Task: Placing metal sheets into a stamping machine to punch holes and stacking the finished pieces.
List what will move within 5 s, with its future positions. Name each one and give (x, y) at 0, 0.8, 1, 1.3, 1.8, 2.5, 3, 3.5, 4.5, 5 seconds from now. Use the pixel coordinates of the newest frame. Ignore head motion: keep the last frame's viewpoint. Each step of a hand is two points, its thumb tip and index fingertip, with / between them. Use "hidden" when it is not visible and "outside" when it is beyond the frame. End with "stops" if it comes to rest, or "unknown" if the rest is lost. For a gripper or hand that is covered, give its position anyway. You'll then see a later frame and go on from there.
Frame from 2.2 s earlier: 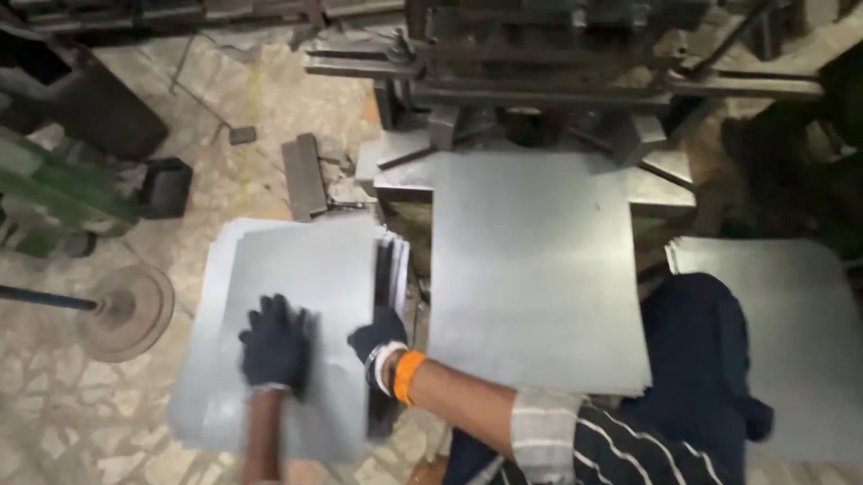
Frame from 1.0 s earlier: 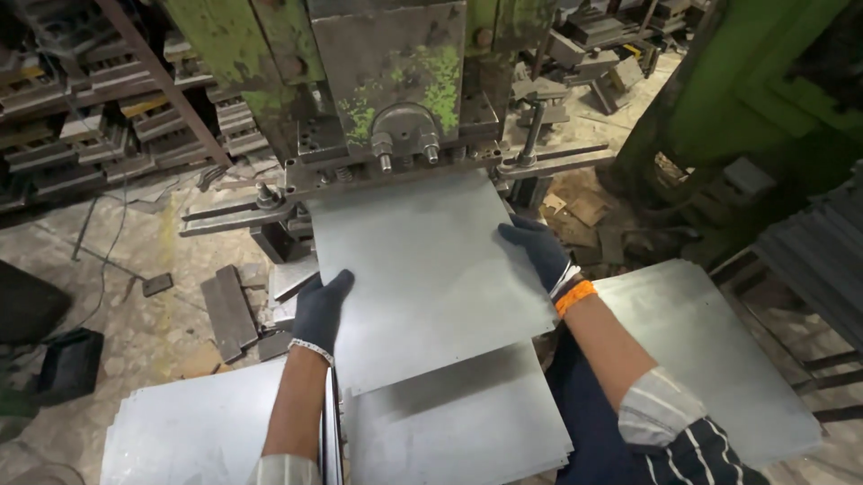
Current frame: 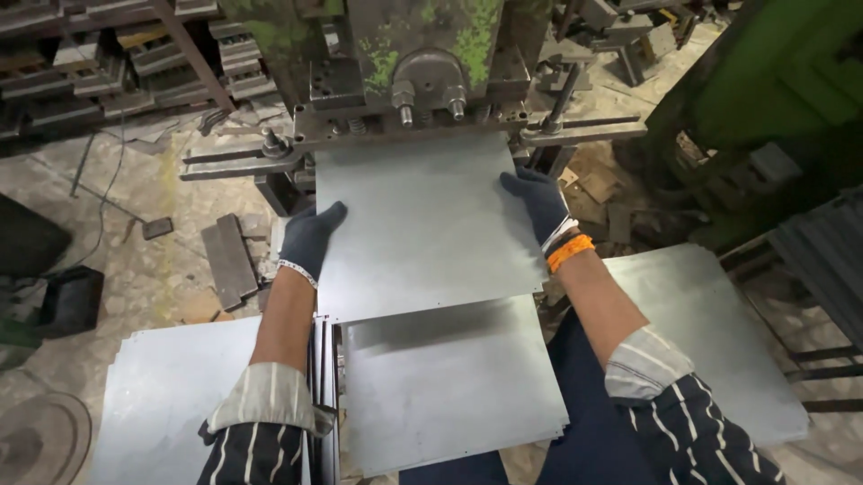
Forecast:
grey metal sheet: (425, 220) (423, 227) (423, 222) (421, 218) (424, 216) (430, 312) stops
grey metal sheet: (182, 401) (182, 401) (182, 401) (182, 401) (182, 401) (182, 401) (182, 401) (142, 436) (410, 274) (411, 218)
left hand: (348, 208)/(331, 208) (348, 211)/(329, 211) (346, 206)/(328, 208) (349, 205)/(332, 207) (344, 201)/(329, 202) (278, 321)/(269, 310) (57, 375)/(32, 357) (193, 392)/(148, 391) (349, 276)/(332, 264) (340, 207)/(324, 206)
right hand: (498, 179)/(509, 169) (496, 183)/(505, 173) (496, 178)/(504, 170) (491, 177)/(499, 167) (491, 171)/(501, 159) (502, 262)/(505, 261) (261, 348)/(262, 344) (277, 391)/(286, 398) (497, 238)/(512, 219) (485, 177)/(495, 166)

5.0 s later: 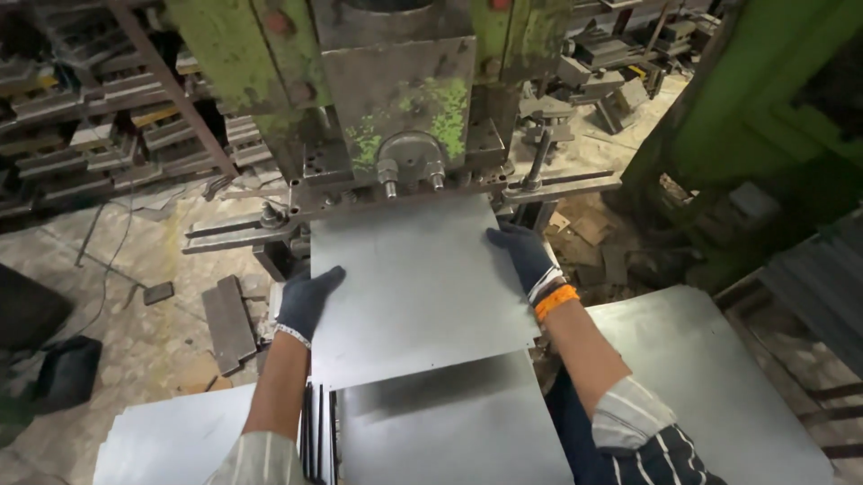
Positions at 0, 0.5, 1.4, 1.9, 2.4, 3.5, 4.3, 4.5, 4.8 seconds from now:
grey metal sheet: (415, 283) (421, 281) (413, 284) (426, 414) (455, 437) stops
grey metal sheet: (186, 442) (186, 442) (186, 442) (186, 442) (186, 442) outside (424, 310) (422, 283) (426, 274)
left hand: (346, 272)/(331, 272) (341, 272)/(330, 272) (350, 268)/(329, 269) (350, 407)/(343, 390) (254, 402)/(236, 383) (181, 481)/(144, 472) (361, 318)/(334, 309) (349, 283)/(335, 275) (353, 265)/(338, 263)
right hand: (486, 237)/(494, 225) (485, 235)/(493, 224) (480, 230)/(488, 218) (508, 360)/(503, 333) (458, 325)/(456, 312) (282, 447)/(288, 427) (499, 280)/(509, 261) (495, 246)/(502, 231) (485, 228)/(494, 217)

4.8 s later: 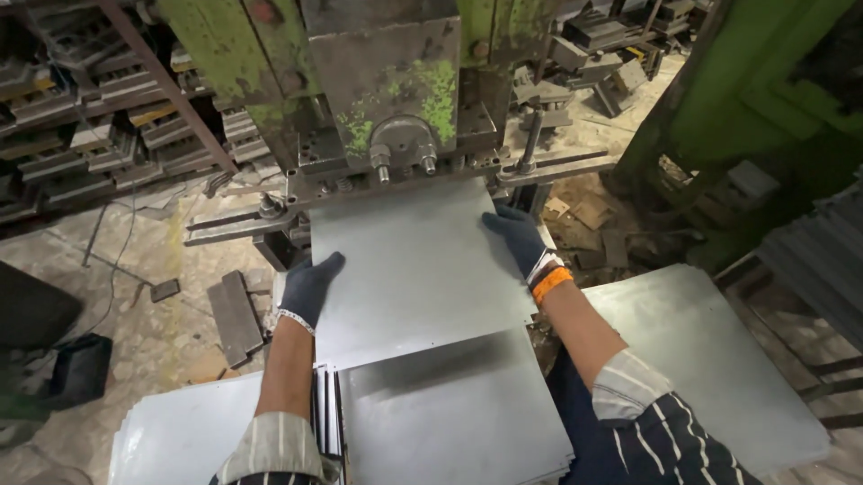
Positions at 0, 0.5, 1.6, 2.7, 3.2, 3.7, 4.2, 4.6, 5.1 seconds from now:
grey metal sheet: (415, 267) (411, 268) (427, 379) (441, 389) stops
grey metal sheet: (182, 434) (182, 434) (182, 434) outside outside (348, 349) (408, 277) (405, 262) (411, 260)
left hand: (343, 261)/(329, 260) (339, 258)/(325, 262) (348, 387)/(330, 358) (198, 454)/(149, 461) (207, 440)/(172, 449) (282, 380)/(285, 371) (348, 282)/(334, 280) (337, 255)/(324, 259) (339, 253)/(326, 259)
right hand: (473, 219)/(483, 208) (476, 219)/(484, 207) (510, 319)/(514, 304) (299, 441)/(305, 448) (273, 436)/(292, 427) (451, 304)/(456, 290) (467, 240)/(484, 223) (465, 214)/(472, 203) (471, 211)/(476, 202)

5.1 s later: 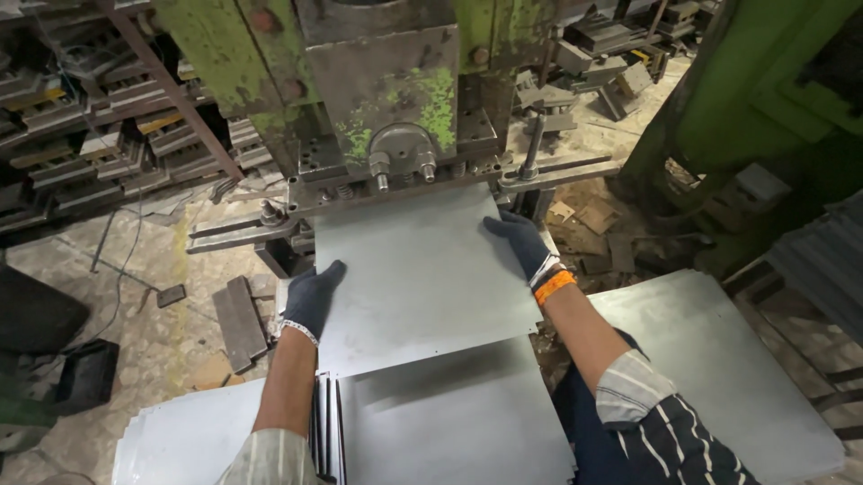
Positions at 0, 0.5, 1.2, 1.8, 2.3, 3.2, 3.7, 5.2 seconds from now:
grey metal sheet: (418, 273) (416, 275) (416, 282) (440, 401) (428, 388) (429, 384) (442, 435) (442, 435)
grey metal sheet: (186, 438) (186, 438) (186, 438) (186, 438) (186, 438) (186, 438) outside (400, 324)
left hand: (343, 266)/(331, 271) (346, 262)/(327, 274) (347, 260)/(323, 269) (354, 419)/(339, 395) (364, 379)/(330, 347) (343, 368)/(324, 349) (130, 473)/(82, 471) (326, 352)/(324, 333)
right hand: (481, 223)/(486, 213) (478, 223)/(482, 216) (476, 227)/(485, 212) (517, 368)/(516, 329) (490, 362)/(511, 331) (412, 354)/(426, 310) (287, 443)/(300, 430) (487, 299)/(478, 271)

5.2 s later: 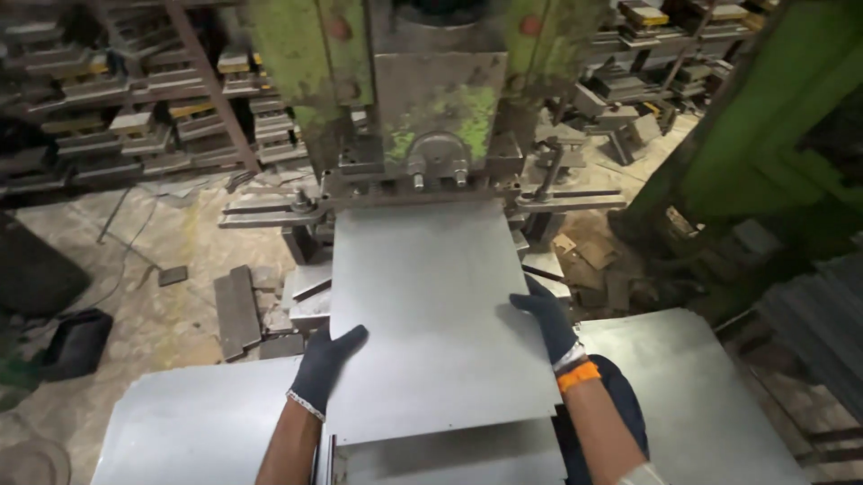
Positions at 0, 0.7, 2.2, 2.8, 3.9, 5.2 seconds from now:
grey metal sheet: (431, 317) (460, 263) (453, 276) (434, 408) (484, 393) (484, 393)
grey metal sheet: (200, 424) (200, 424) (200, 424) (200, 424) (207, 466) (431, 287)
left hand: (362, 333)/(357, 316) (368, 266)/(351, 266) (369, 264)/(352, 259) (341, 397)/(329, 368) (243, 479)/(200, 473) (366, 294)/(352, 281)
right hand: (518, 302)/(509, 276) (498, 245)/(504, 233) (503, 239)/(511, 228) (519, 351)/(519, 325) outside/(284, 484) (502, 269)/(509, 248)

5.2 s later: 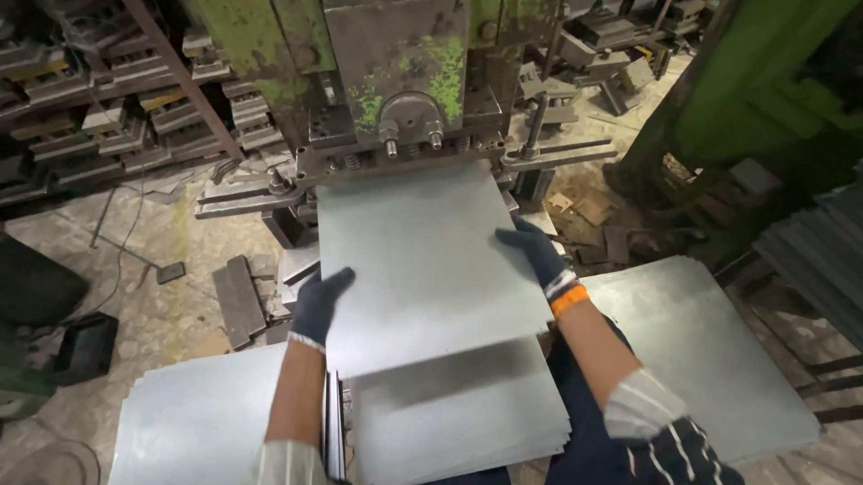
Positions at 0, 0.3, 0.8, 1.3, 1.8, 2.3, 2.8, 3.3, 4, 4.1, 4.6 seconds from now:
grey metal sheet: (425, 263) (423, 246) (422, 242) (424, 242) (423, 240) (424, 248) (428, 276) (434, 344) stops
grey metal sheet: (202, 420) (202, 420) (202, 420) (202, 420) (202, 420) (202, 420) (202, 420) (202, 420) (202, 420) (190, 454) (167, 463)
left hand: (354, 276)/(340, 265) (356, 240)/(334, 244) (346, 239)/(333, 241) (353, 237)/(340, 240) (353, 235)/(336, 237) (356, 231)/(340, 235) (364, 278)/(334, 259) (347, 348)/(329, 321) (194, 358)/(169, 340) (139, 385)/(108, 370) (272, 430)/(232, 422)
right hand: (495, 237)/(502, 214) (482, 209)/(491, 191) (480, 204)/(487, 191) (493, 204)/(497, 197) (487, 203)/(494, 200) (486, 201)/(492, 198) (478, 248)/(496, 218) (499, 313)/(508, 274) (281, 393)/(305, 368) (295, 402)/(324, 390) (324, 444)/(315, 432)

